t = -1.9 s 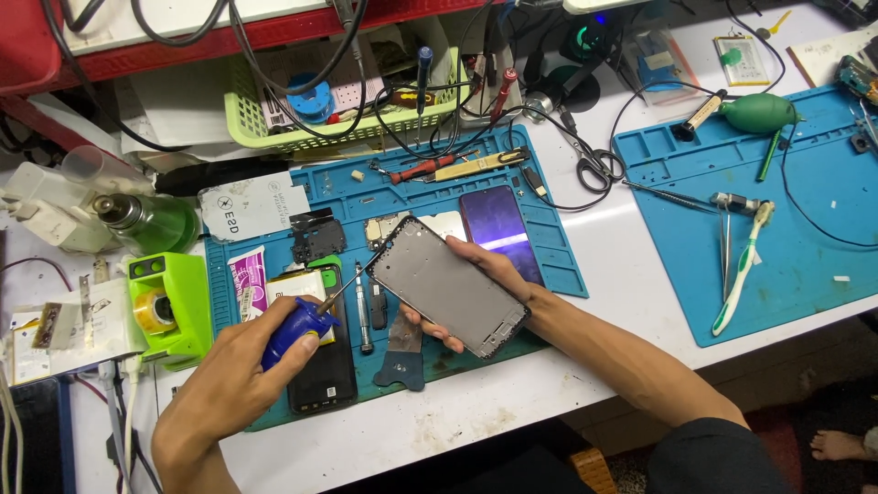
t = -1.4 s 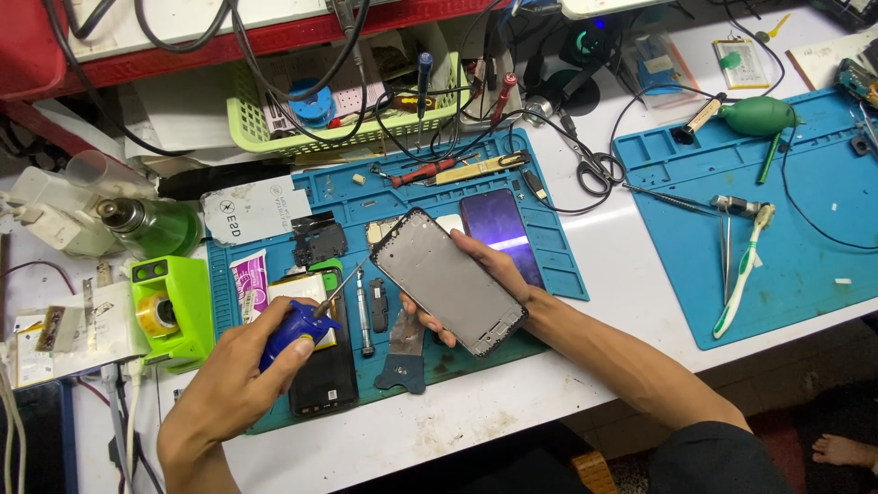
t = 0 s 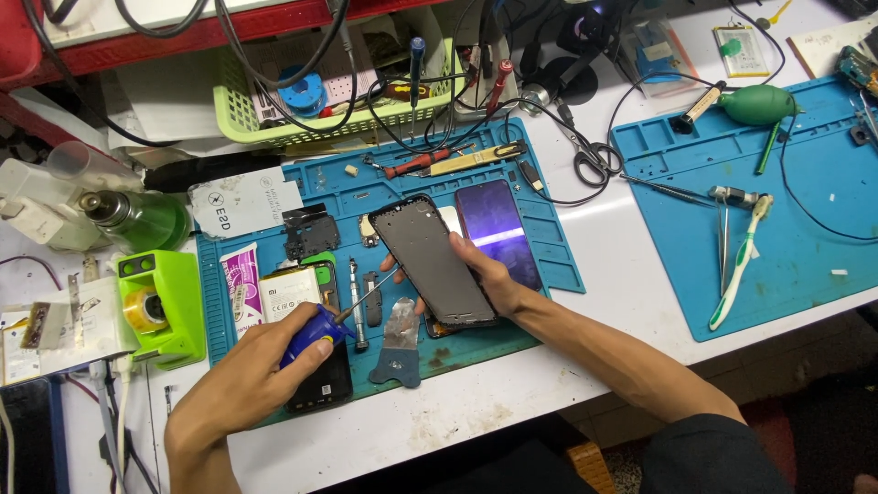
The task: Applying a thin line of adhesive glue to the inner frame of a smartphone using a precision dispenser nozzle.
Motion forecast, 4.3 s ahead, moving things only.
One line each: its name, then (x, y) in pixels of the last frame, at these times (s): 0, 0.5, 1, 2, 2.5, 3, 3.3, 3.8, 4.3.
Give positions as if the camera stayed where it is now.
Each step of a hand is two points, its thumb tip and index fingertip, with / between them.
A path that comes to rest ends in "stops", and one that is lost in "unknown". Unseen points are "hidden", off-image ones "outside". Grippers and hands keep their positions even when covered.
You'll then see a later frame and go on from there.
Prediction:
left hand: (331, 345)/(329, 326) (329, 339)/(329, 326) (324, 337)/(318, 306) (329, 339)/(327, 332) (325, 339)/(324, 325) (323, 338)/(321, 313) (322, 336)/(320, 317) (323, 335)/(321, 309) (319, 333)/(319, 322)

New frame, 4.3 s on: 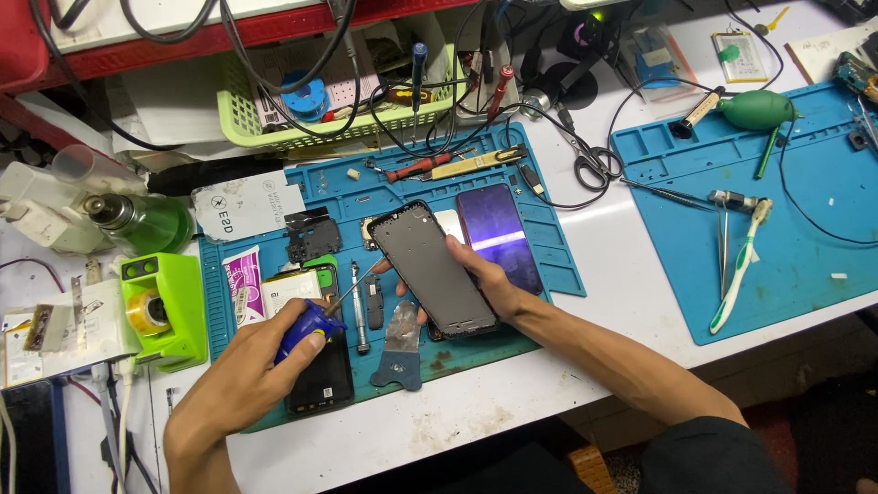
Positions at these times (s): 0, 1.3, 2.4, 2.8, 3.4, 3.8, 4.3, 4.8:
gray smartphone frame with black rim: (432, 268) (432, 267) (433, 271) (435, 273) (436, 275) (432, 263) (416, 278) (428, 286)
blue handheld tool with thin metal tip: (309, 331) (307, 331) (296, 322) (296, 321) (295, 318) (312, 319) (321, 327) (343, 331)
left hand: (321, 336)/(321, 324) (321, 336)/(320, 322) (309, 328)/(308, 318) (309, 329)/(312, 312) (309, 325)/(305, 310) (327, 327)/(321, 325) (338, 335)/(341, 315) (358, 338)/(357, 324)
right hand: (450, 239)/(385, 248) (455, 235)/(386, 246) (454, 237)/(386, 246) (453, 232)/(382, 253) (453, 222)/(379, 254) (428, 259)/(389, 242) (411, 267)/(413, 219) (414, 264)/(411, 256)

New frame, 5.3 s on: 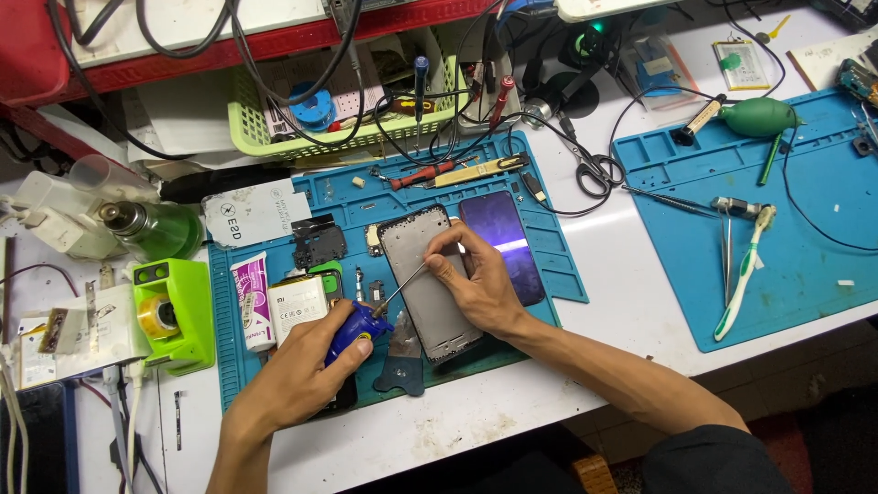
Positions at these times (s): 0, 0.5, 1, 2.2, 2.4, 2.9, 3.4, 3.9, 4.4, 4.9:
gray smartphone frame with black rim: (429, 284) (429, 284) (429, 284) (429, 284) (429, 284) (429, 284) (455, 364) (445, 362) (447, 362) (426, 314)
blue handheld tool with thin metal tip: (355, 333) (363, 334) (366, 333) (364, 333) (364, 334) (362, 335) (367, 310) (367, 304) (363, 305) (310, 296)
left hand: (370, 341)/(364, 312) (376, 340)/(369, 308) (382, 341)/(376, 331) (380, 341)/(370, 348) (379, 342)/(371, 347) (378, 341)/(377, 327) (410, 322)/(387, 297) (406, 307)/(387, 289) (400, 308)/(385, 291) (356, 296)/(334, 275)
right hand: (425, 259)/(428, 255) (438, 253)/(438, 250) (446, 250)/(444, 249) (447, 248)/(445, 249) (448, 247)/(444, 250) (448, 246)/(444, 249) (459, 225)/(453, 230) (442, 232)/(440, 236) (455, 207)/(500, 129) (437, 238)/(408, 219)

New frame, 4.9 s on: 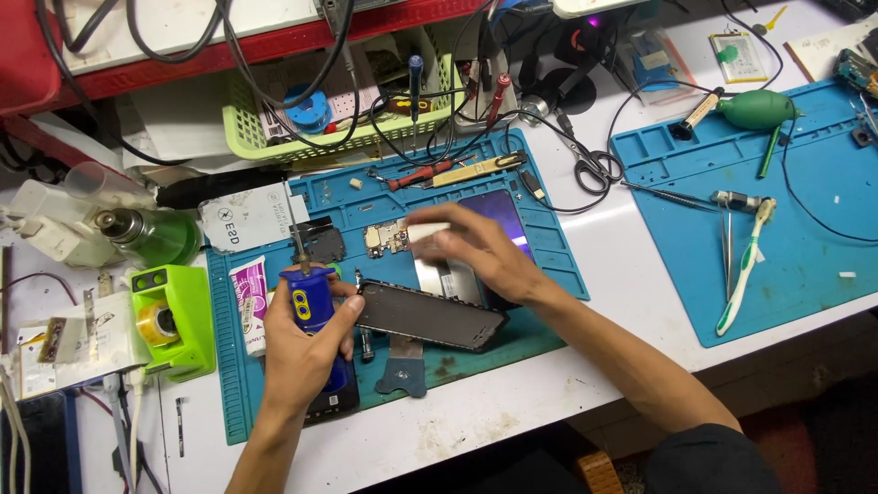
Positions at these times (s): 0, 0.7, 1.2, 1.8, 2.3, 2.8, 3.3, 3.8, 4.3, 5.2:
gray smartphone frame with black rim: (427, 316) (435, 232) (488, 205) (497, 203) (499, 204) stops
blue handheld tool with thin metal tip: (310, 301) (319, 318) (378, 348) (385, 352) (383, 350) (392, 354) (387, 351) (392, 354) (393, 354) (385, 350)
left hand: (356, 299)/(333, 279) (322, 302)/(342, 275) (390, 351)/(386, 314) (396, 355)/(387, 321) (394, 356)/(390, 321) (399, 357)/(389, 322) (396, 355)/(392, 322) (399, 356)/(388, 322) (398, 355)/(388, 321) (398, 355)/(400, 340)
right hand: (436, 239)/(407, 221) (479, 202)/(406, 215) (540, 192)/(455, 174) (554, 192)/(455, 183) (553, 195)/(455, 185) (556, 196)/(458, 185) (559, 192)/(463, 178) (556, 195)/(465, 176) (555, 198)/(466, 177) (559, 196)/(462, 185)

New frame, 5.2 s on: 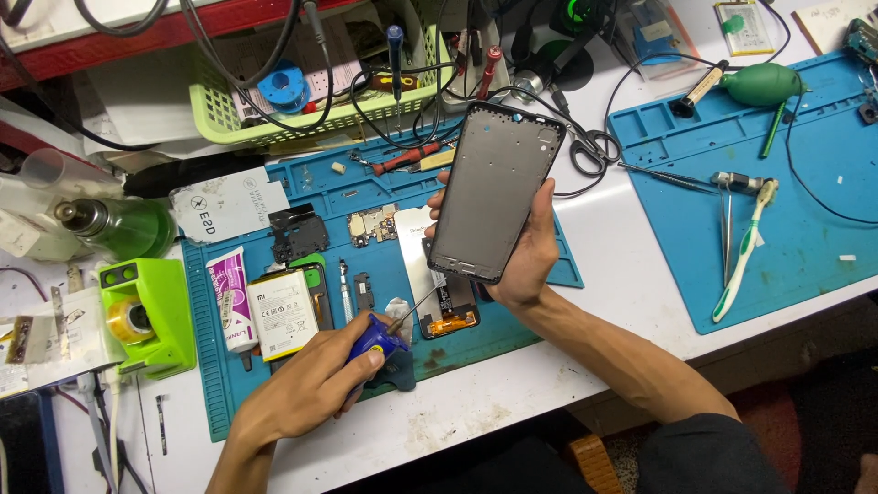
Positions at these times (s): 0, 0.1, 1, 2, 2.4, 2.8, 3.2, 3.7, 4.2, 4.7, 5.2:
gray smartphone frame with black rim: (494, 191) (494, 191) (487, 190) (498, 194) (500, 193) (502, 192) (497, 192) (482, 193) (464, 201) (462, 206) (484, 193)
blue handheld tool with thin metal tip: (372, 346) (372, 346) (370, 347) (366, 343) (364, 341) (360, 340) (358, 340) stops
left hand: (384, 352)/(388, 334) (381, 353)/(382, 317) (384, 353)/(390, 333) (379, 348)/(382, 348) (375, 347)/(380, 342) (372, 346)/(376, 352) (370, 342)/(377, 341) (368, 342)/(369, 335) (366, 345)/(364, 352) (361, 338)/(363, 330) (364, 339)/(359, 315)
right hand: (553, 184)/(449, 172) (552, 183)/(448, 173) (542, 168)/(446, 168) (553, 189)/(466, 156) (554, 185)/(467, 154) (557, 184)/(467, 155) (552, 184)/(454, 168) (533, 171)/(446, 160) (514, 169)/(427, 181) (511, 177)/(425, 186) (538, 174)/(444, 172)

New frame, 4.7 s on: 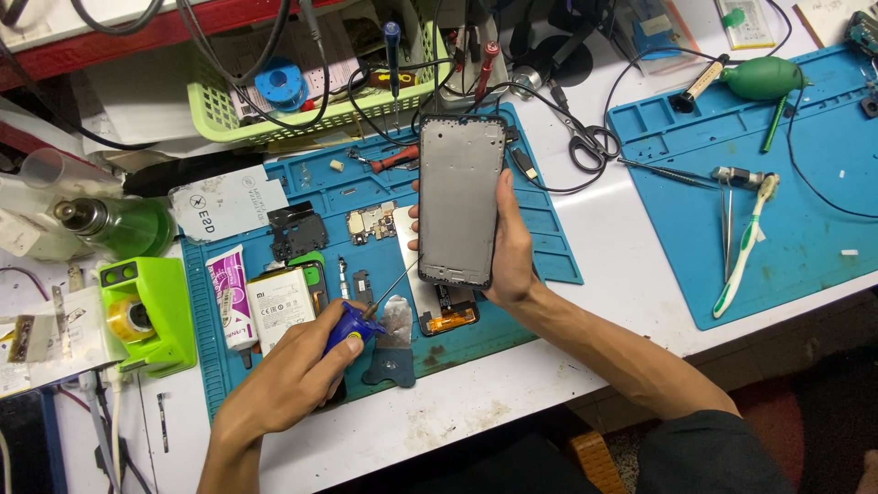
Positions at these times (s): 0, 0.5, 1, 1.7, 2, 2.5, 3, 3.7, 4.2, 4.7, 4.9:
gray smartphone frame with black rim: (460, 202) (481, 189) (479, 191) (474, 195) (469, 199) (464, 207) (455, 214) (474, 201) (471, 205) (461, 211) (459, 212)
left hand: (359, 335)/(362, 327) (362, 335)/(358, 312) (362, 333)/(371, 314) (360, 329)/(365, 311) (359, 326)/(368, 308) (361, 323)/(368, 302) (359, 323)/(364, 297) (361, 326)/(366, 306) (361, 327)/(365, 302) stops
right hand: (508, 173)/(423, 182) (535, 170)/(441, 168) (533, 177)/(441, 170) (530, 182)/(448, 161) (526, 186)/(442, 165) (517, 197)/(438, 173) (509, 200)/(428, 180) (530, 189)/(445, 165) (526, 192)/(438, 169) (514, 202)/(428, 177) (514, 200)/(425, 179)

